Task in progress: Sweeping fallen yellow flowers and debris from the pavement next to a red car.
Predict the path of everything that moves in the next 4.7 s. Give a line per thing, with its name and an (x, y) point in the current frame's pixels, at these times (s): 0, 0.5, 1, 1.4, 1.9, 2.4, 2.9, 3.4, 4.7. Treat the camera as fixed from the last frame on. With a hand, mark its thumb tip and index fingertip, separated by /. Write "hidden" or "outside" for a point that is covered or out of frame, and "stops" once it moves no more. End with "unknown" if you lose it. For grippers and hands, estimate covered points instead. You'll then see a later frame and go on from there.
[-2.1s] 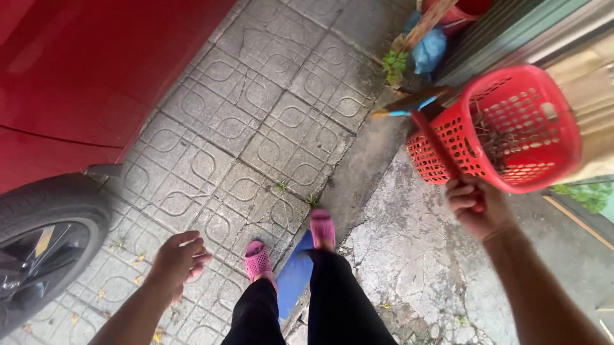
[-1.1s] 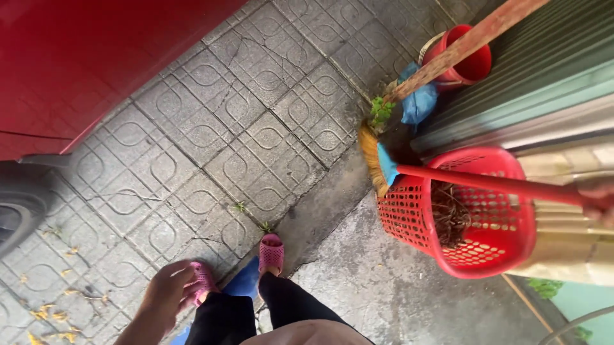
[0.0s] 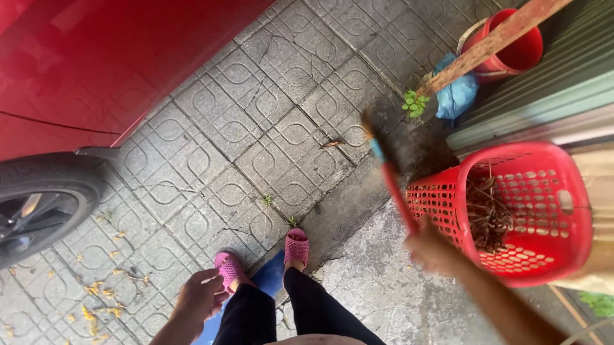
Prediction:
broom with red handle and blue head: (391, 182) (249, 200) (217, 226) (146, 287) (276, 127) (135, 245) (116, 255) outside (41, 271)
left hand: (220, 279)/(221, 273) (324, 227)/(321, 233) (256, 253)/(262, 253) (225, 284)/(232, 288) (148, 330)/(149, 317) (176, 278)/(191, 282) (197, 250)/(206, 252) (103, 313)/(107, 318) (87, 326)/(100, 318)
right hand: (406, 244)/(409, 230) (361, 288)/(344, 262) (251, 305)/(246, 260) (247, 318)/(238, 311) (314, 149)/(317, 146) (218, 270)/(209, 252) (148, 338)/(154, 304) outside (63, 339)/(85, 308)

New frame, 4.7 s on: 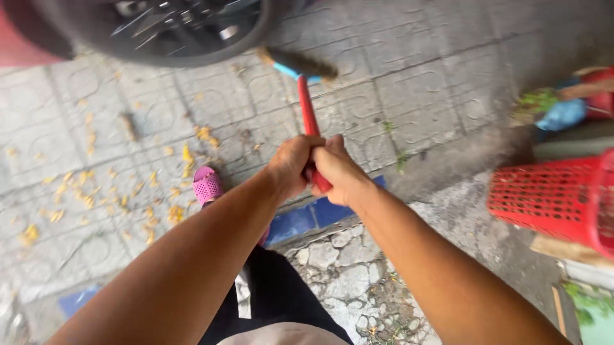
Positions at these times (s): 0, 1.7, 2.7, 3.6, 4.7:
broom with red handle and blue head: (306, 103) (268, 150) (231, 186) (274, 205) (260, 231)
left hand: (304, 166)/(304, 168) (283, 182)/(280, 189) (282, 227)/(283, 230) (310, 258)/(309, 260) (276, 275)/(271, 264)
right hand: (310, 160)/(315, 150) (267, 207)/(275, 197) (295, 265)/(292, 258) (310, 332)/(310, 302) (250, 313)/(264, 293)

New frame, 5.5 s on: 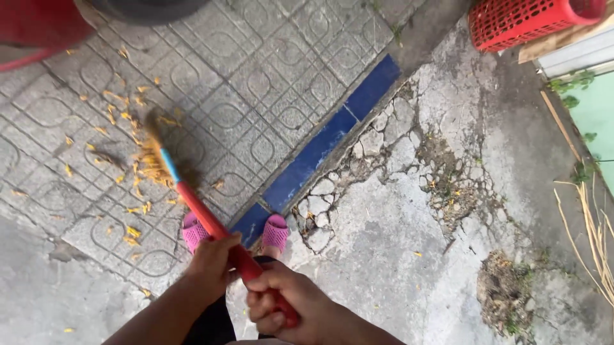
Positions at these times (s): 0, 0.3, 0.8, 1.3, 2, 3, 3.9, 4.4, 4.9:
broom with red handle and blue head: (199, 209) (226, 216) (137, 222) (224, 156) (271, 119) (220, 98) (203, 106) (317, 98) (356, 115)
left hand: (236, 235)/(234, 237) (276, 255)/(260, 254) (216, 241)/(210, 253) (253, 188)/(247, 188) (301, 148)/(285, 150) (250, 140)/(229, 149) (218, 162)/(219, 175) (319, 180)/(314, 190) (314, 223)/(313, 224)
right hand: (258, 288)/(251, 272) (298, 332)/(289, 314) (221, 295)/(221, 279) (254, 221)/(259, 206) (297, 174)/(305, 154) (240, 155)/(245, 138) (248, 170)/(243, 149) (375, 181)/(367, 157) (403, 174)/(396, 149)

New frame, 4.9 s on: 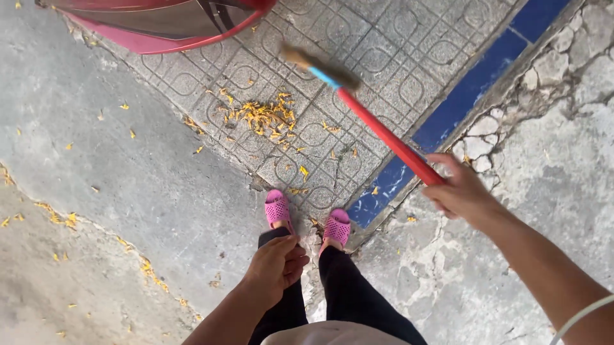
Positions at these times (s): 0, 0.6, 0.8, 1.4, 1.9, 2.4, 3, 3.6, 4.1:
broom with red handle and blue head: (369, 119) (382, 149) (287, 184) (279, 239) (241, 231) (184, 225) (247, 307) (219, 280) (173, 256)
left hand: (294, 239)/(300, 239) (295, 239)/(300, 241) (296, 220)/(301, 236) (293, 277)/(295, 283) (283, 289)/(284, 287) (222, 258)/(223, 263) outside outside (204, 293)/(202, 298)
right hand: (426, 197)/(430, 160) (371, 208)/(382, 192) (299, 257)/(309, 236) (248, 319)/(264, 303) outside/(252, 325) (169, 309)/(187, 287) outside outside outside/(157, 329)

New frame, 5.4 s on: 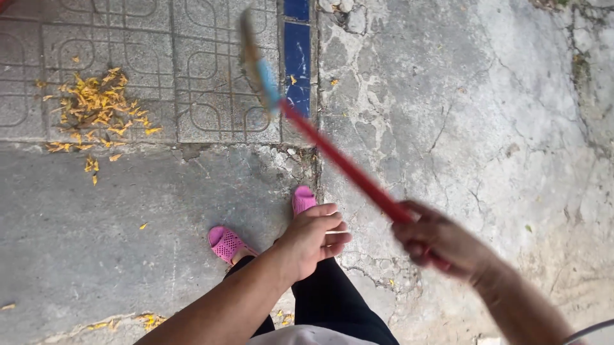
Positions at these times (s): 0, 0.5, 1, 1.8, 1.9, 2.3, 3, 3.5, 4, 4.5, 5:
broom with red handle and blue head: (321, 144) (373, 143) (376, 114) (236, 175) (241, 180) (100, 196) (103, 125) (127, 80) (56, 43) (147, 93) (15, 110)
left hand: (336, 219)/(334, 209) (346, 205)/(349, 207) (412, 158)/(409, 165) (312, 206)/(312, 207) (293, 209)/(296, 211) (176, 203)/(185, 207) (156, 139)/(166, 148) (209, 90)/(220, 105) (133, 61)/(136, 76) (225, 112)/(226, 115) (117, 110)/(125, 115)
right hand: (401, 231)/(386, 208) (385, 208)/(391, 193) (433, 194)/(420, 178) (336, 254)/(323, 234) (300, 255)/(295, 236) (147, 257)/(153, 247) (106, 184)/(123, 165) (183, 126)/(196, 109) (64, 74)/(78, 74) (198, 144)/(205, 135) (53, 114)/(50, 114)

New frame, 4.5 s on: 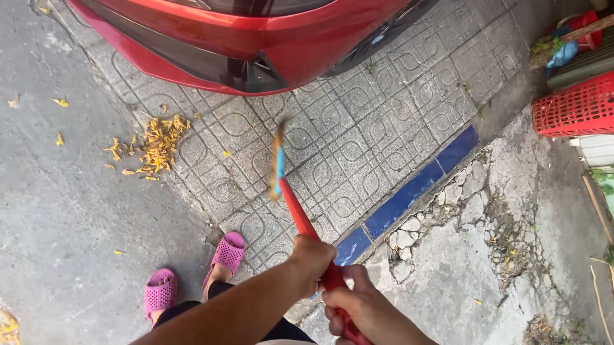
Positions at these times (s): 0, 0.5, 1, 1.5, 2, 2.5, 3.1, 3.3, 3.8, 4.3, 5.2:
broom with red handle and blue head: (296, 211) (213, 164) (293, 198) (205, 214) outside outside outside outside outside outside outside
left hand: (329, 255)/(323, 250) (252, 188)/(251, 191) (318, 225)/(308, 219) (258, 218)/(263, 224) outside outside outside outside outside outside outside
right hand: (328, 296)/(327, 282) (255, 208)/(256, 209) (311, 254)/(314, 253) (277, 270)/(271, 265) outside outside outside outside outside outside outside

